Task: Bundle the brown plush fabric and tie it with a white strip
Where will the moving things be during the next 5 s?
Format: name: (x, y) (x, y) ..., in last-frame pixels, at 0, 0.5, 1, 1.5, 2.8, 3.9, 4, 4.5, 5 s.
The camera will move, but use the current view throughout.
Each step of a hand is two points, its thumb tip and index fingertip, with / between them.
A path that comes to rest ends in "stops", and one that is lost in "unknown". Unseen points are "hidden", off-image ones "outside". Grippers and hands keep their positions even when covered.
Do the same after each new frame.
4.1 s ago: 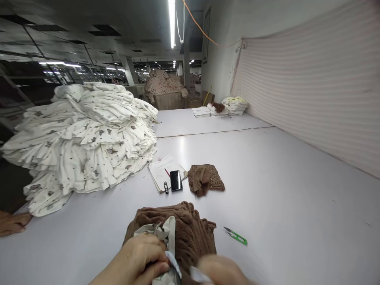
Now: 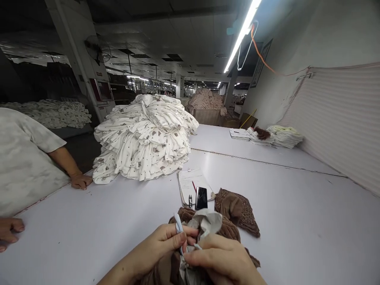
brown plush fabric bundle: (199, 249) (197, 246) (195, 269) (193, 253) (187, 238) (188, 246) (189, 248) (179, 251) (186, 251)
white fabric strip: (184, 241) (187, 252) (208, 227) (207, 232) (192, 217) (188, 225) (190, 227) (188, 226) (197, 228)
left hand: (186, 237)/(195, 233) (173, 231)/(167, 262) (222, 203)/(223, 223) (195, 245)/(194, 242) (191, 230)/(198, 235) (193, 226)/(183, 247) (194, 228)/(184, 251) (191, 228)/(185, 248) (194, 232)/(193, 248)
right hand: (201, 271)/(185, 272) (225, 249)/(221, 265) (201, 259)/(189, 252) (204, 235)/(192, 234) (190, 224)/(172, 211) (201, 234)/(197, 238) (203, 233)/(200, 238) (197, 246)/(192, 250) (201, 244)/(202, 250)

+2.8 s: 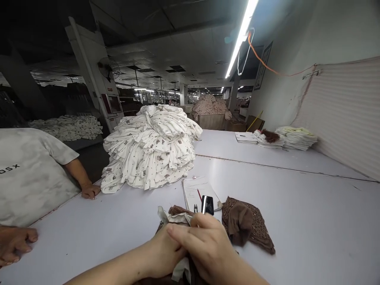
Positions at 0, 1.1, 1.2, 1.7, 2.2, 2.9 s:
brown plush fabric bundle: (185, 255) (188, 264) (188, 265) (178, 269) (185, 269) (181, 262)
white fabric strip: (191, 231) (188, 239) (189, 241) (187, 241) (198, 242) (191, 252)
left hand: (191, 245)/(198, 250) (193, 241)/(182, 264) (193, 243)/(183, 268) (191, 242)/(184, 265) (194, 247)/(193, 265) (186, 273)/(204, 267)
right hand: (187, 239)/(169, 224) (202, 250)/(198, 254) (204, 248)/(200, 254) (197, 264)/(191, 268) (202, 261)/(202, 269) (197, 258)/(194, 260)

